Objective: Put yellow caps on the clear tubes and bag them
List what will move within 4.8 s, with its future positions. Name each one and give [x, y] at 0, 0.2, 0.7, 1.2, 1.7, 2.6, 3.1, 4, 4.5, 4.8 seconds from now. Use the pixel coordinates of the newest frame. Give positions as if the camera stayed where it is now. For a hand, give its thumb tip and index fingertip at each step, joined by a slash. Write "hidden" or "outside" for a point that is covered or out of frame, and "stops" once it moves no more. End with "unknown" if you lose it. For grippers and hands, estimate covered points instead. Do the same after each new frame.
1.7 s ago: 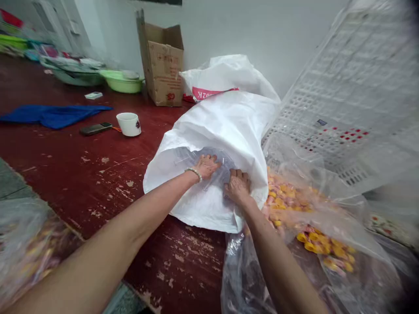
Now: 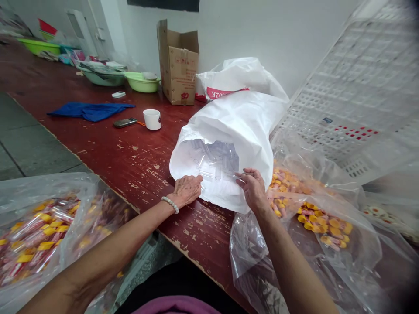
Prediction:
first bunch of clear tubes: [213, 177] [213, 176] [208, 174] [212, 172] [208, 181] [218, 185] [218, 193] [213, 204] [228, 220] [240, 235]
left hand: [199, 184]/[199, 184] [202, 186]/[199, 181] [193, 176]/[199, 172] [201, 177]/[206, 176] [213, 191]/[216, 174] [227, 192]/[224, 182] [234, 200]/[225, 188] [230, 214]/[223, 199] [242, 234]/[237, 217] [247, 249]/[251, 234]
right hand: [242, 174]/[245, 170] [238, 177]/[241, 165] [229, 179]/[221, 172] [221, 172]/[218, 172] [204, 181]/[213, 171] [224, 201]/[234, 183] [300, 213]/[306, 207] [286, 221]/[283, 209] [298, 228]/[297, 227] [303, 240]/[296, 233]

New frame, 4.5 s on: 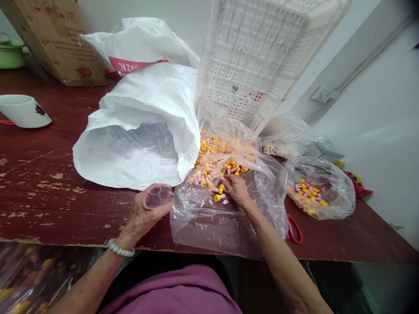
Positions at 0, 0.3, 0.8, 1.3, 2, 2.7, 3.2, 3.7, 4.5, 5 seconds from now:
first bunch of clear tubes: [158, 197] [172, 204] [179, 210] [168, 203] [186, 209] [172, 204] [184, 206] [188, 207] stops
yellow cap with pink stem: [222, 187] [214, 186] [189, 202] [178, 196] [179, 196] [180, 196] [192, 202] [195, 202] stops
yellow cap with pink stem: hidden hidden hidden [220, 189] [191, 198] [172, 194] [184, 197] stops
yellow cap with pink stem: hidden hidden hidden hidden hidden [215, 198] [201, 191] [190, 198] stops
left hand: [173, 202]/[168, 190] [180, 211]/[182, 198] [183, 220]/[189, 209] [180, 212]/[179, 201] [191, 220]/[194, 207] [179, 212]/[179, 205] [189, 218]/[191, 207] [193, 224]/[194, 214] [196, 223]/[199, 213] [197, 220]/[197, 212]
right hand: [224, 178]/[224, 178] [216, 184]/[215, 181] [203, 208]/[193, 196] [226, 186]/[220, 183] [192, 204]/[193, 196] [219, 199]/[212, 195] [202, 197]/[204, 189] [184, 231]/[192, 197] [185, 225]/[187, 199] [196, 217]/[199, 188]

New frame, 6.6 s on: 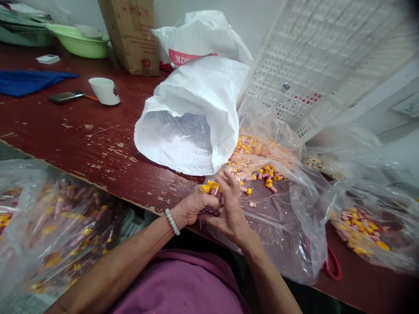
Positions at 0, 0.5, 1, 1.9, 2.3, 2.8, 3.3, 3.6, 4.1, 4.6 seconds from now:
first bunch of clear tubes: [211, 194] [180, 200] outside hidden hidden hidden hidden hidden hidden hidden
second bunch of clear tubes: hidden hidden hidden hidden [180, 129] [179, 133] [178, 140] [181, 144] [184, 151] [183, 157]
yellow cap with pink stem: [206, 188] [170, 195] hidden hidden hidden hidden hidden hidden hidden hidden
yellow cap with pink stem: [213, 185] [180, 190] hidden hidden hidden hidden hidden hidden hidden hidden
left hand: [217, 207]/[220, 199] [185, 210]/[189, 202] [9, 200]/outside [164, 136]/[172, 131] [156, 122]/[160, 118] [174, 137]/[171, 132] [181, 144]/[179, 138] [179, 158]/[184, 150] [182, 154]/[181, 144] [188, 164]/[189, 151]
right hand: [204, 210]/[215, 178] [175, 221]/[182, 182] [187, 208]/[186, 185] [205, 149]/[200, 146] [197, 140]/[193, 137] [190, 139]/[186, 138] [181, 138]/[183, 136] [180, 137]/[184, 140] [190, 146]/[192, 148] [186, 154]/[188, 150]

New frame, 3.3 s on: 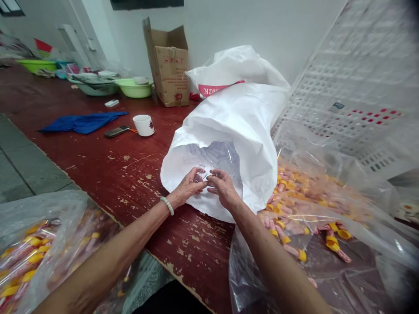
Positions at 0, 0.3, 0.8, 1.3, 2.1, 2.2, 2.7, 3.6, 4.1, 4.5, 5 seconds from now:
second bunch of clear tubes: [205, 178] [208, 185] [211, 196] [210, 204] [220, 219] [220, 217] [225, 222] [241, 263] [248, 265] [250, 264] [260, 275]
yellow cap with pink stem: hidden hidden hidden hidden hidden hidden hidden [284, 284] [262, 257] [266, 257] [262, 252]
yellow cap with pink stem: hidden hidden hidden hidden hidden hidden hidden hidden hidden [342, 245] [283, 292]
left hand: [207, 183]/[206, 174] [205, 200]/[211, 189] [209, 200]/[207, 183] [217, 216]/[217, 195] [229, 226]/[228, 209] [229, 227]/[226, 210] [229, 229]/[228, 214] [243, 282]/[255, 262] [248, 284]/[256, 265] [255, 287]/[261, 265] [264, 298]/[270, 274]
right hand: [208, 176]/[210, 171] [207, 177]/[211, 178] [219, 191]/[221, 190] [214, 202]/[216, 191] [210, 218]/[219, 198] [212, 219]/[215, 208] [214, 237]/[214, 217] [282, 292]/[276, 270] [312, 284]/[291, 263] [340, 248]/[337, 237] [297, 307]/[289, 292]

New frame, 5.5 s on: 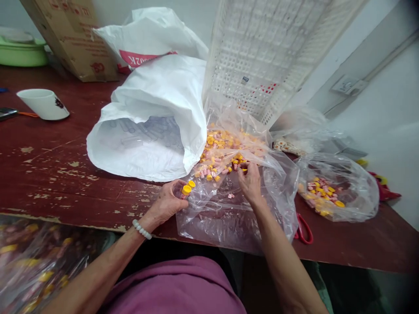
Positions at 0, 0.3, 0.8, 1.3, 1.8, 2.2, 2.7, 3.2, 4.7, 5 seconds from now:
second bunch of clear tubes: [183, 190] [187, 193] [196, 200] [189, 197] [196, 200] [194, 200] [185, 202] [183, 200] hidden hidden
yellow cap with pink stem: [192, 184] [196, 186] [205, 195] [198, 191] hidden hidden hidden hidden hidden hidden
yellow cap with pink stem: [187, 188] [193, 192] [200, 203] [194, 196] [201, 202] [199, 200] hidden hidden hidden hidden
yellow cap with pink stem: hidden [246, 168] [200, 192] [188, 190] [196, 192] [193, 194] [184, 197] [179, 192] hidden hidden
yellow cap with pink stem: hidden hidden hidden [241, 163] [209, 193] [199, 195] [196, 194] [192, 194] hidden hidden
left hand: [187, 202]/[190, 188] [188, 204]/[193, 190] [192, 210]/[200, 197] [191, 208]/[194, 199] [194, 208]/[200, 200] [194, 209]/[198, 202] [193, 215]/[197, 206] [186, 216]/[191, 207] unknown
right hand: [238, 169]/[238, 167] [246, 170]/[247, 168] [210, 193]/[206, 178] [236, 169]/[234, 167] [210, 195]/[202, 189] [192, 209]/[193, 192] [180, 222]/[182, 196] [177, 226]/[190, 180] [153, 170]/[147, 163] [174, 152]/[169, 145]

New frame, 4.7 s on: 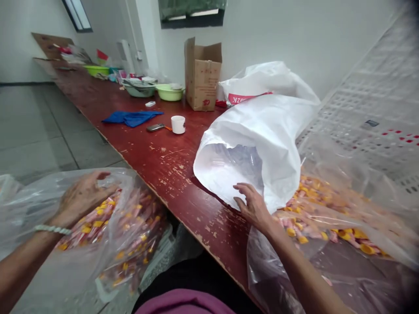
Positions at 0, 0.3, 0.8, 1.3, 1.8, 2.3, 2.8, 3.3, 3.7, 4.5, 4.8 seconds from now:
third bunch of clear tubes: hidden hidden hidden [232, 174] [226, 181] [218, 187] [228, 192] [229, 174] [229, 177] [226, 190] [231, 203]
right hand: [238, 196]/[234, 187] [254, 183]/[249, 174] [257, 183]/[253, 178] [240, 178]/[236, 164] [243, 182]/[239, 172] [261, 174]/[257, 170] [242, 168]/[246, 167] [228, 174]/[230, 164] [226, 178]/[233, 169] [313, 223]/[316, 210] [346, 236]/[337, 229]

